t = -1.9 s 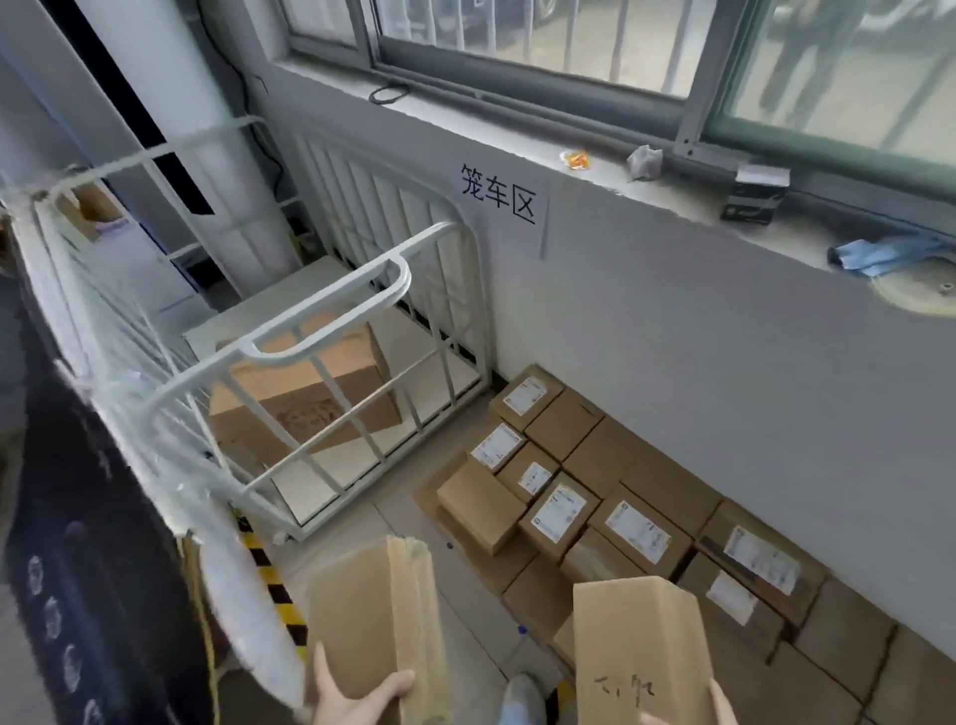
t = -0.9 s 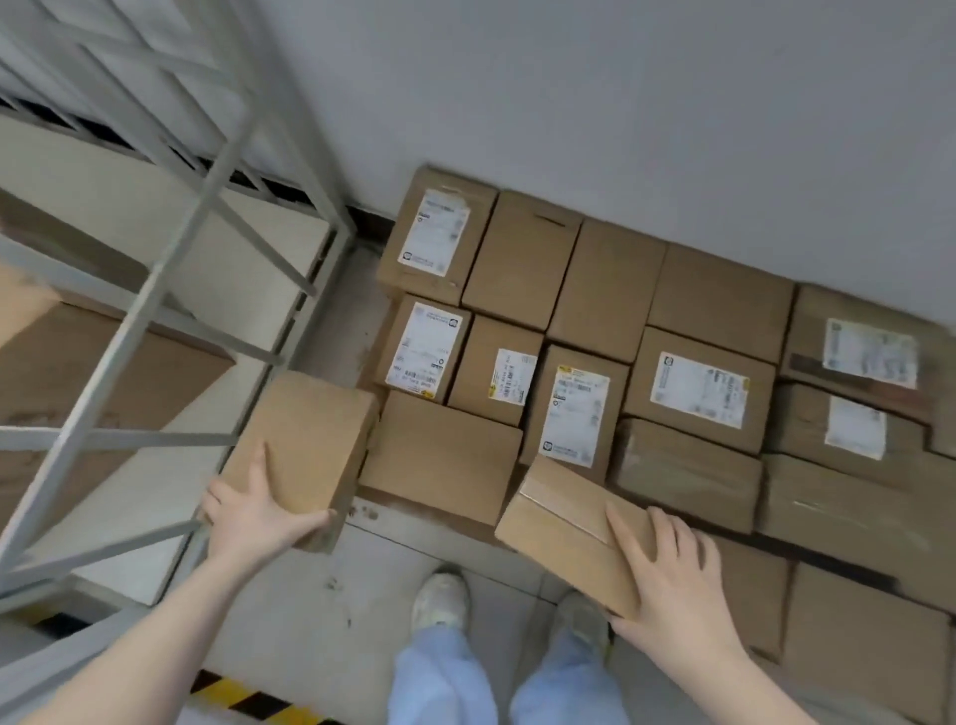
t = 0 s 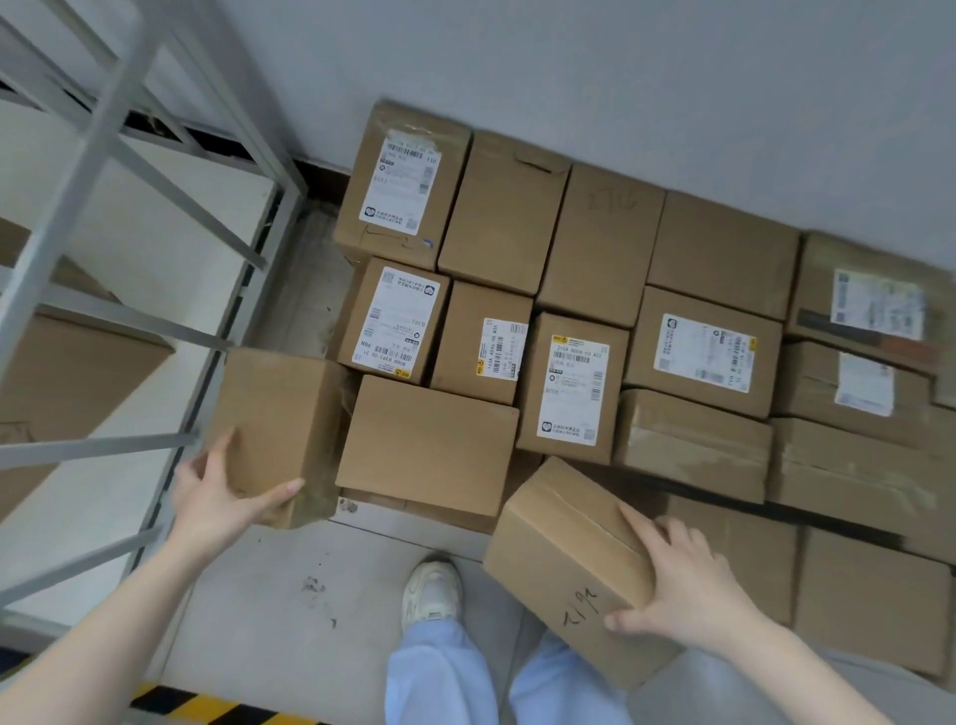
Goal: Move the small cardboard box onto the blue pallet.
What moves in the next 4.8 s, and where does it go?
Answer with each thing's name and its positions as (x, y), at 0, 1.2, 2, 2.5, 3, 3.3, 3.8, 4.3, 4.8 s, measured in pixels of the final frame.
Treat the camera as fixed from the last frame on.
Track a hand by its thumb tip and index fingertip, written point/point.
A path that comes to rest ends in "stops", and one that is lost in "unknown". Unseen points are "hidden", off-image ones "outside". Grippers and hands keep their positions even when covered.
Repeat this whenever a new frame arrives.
plain cardboard box with taped end: (273, 433) (302, 437) (298, 437) stops
cardboard box with handwritten 2612: (583, 568) (600, 578) (625, 629) (635, 635) (675, 577) (667, 586) (707, 595) (704, 568) (689, 624)
plain flat-topped cardboard box: (427, 445) (427, 445) (427, 445) (427, 445) (427, 445) (427, 445) (427, 445) (438, 452) (430, 531)
left hand: (306, 483)/(231, 424) (346, 507)/(261, 436) (344, 508)/(279, 449) (482, 589)/(455, 606) (628, 570)/(631, 574) (639, 590)/(624, 606) (478, 581)/(409, 557) (434, 508)/(481, 397) (502, 552)/(400, 473)
right hand: (598, 615)/(623, 489) (576, 612)/(683, 551) (593, 667)/(706, 597) (648, 626)/(673, 562) (695, 515)/(694, 538) (733, 520)/(740, 506) (816, 621)/(783, 536) (800, 598)/(799, 503) (768, 662)/(794, 546)

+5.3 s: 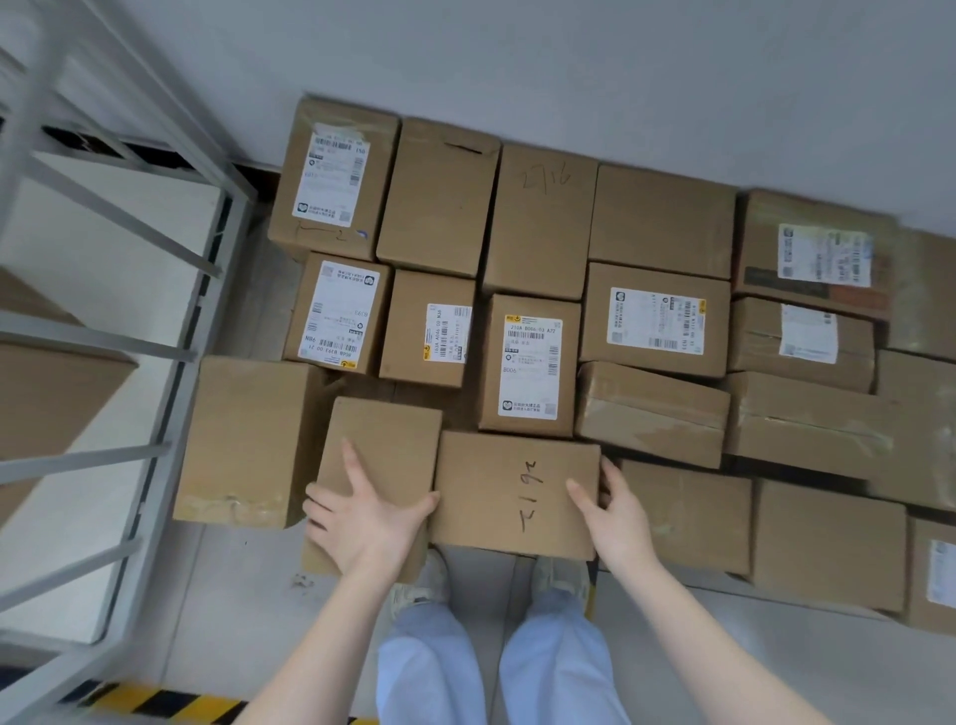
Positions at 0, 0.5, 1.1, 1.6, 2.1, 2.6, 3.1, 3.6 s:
plain cardboard box with taped end: (246, 441) (252, 437) (301, 450) (294, 444) (293, 436) stops
cardboard box with handwritten 2612: (517, 495) (532, 492) stops
plain flat-topped cardboard box: (373, 481) (398, 481) (405, 481) (406, 458) stops
left hand: (439, 491)/(338, 441) (260, 444)/(190, 431) (320, 481)/(237, 433) (306, 473)/(220, 424) (567, 527)/(553, 456) (650, 462)/(640, 431) (762, 443)/(789, 423) (684, 561)/(687, 577)
right hand: (566, 478)/(598, 450) (523, 547)/(524, 496) (359, 574)/(379, 582) (389, 535)/(403, 522) (727, 481)/(725, 486) (752, 456)/(748, 463) (837, 450)/(892, 456) (863, 566)/(833, 592)

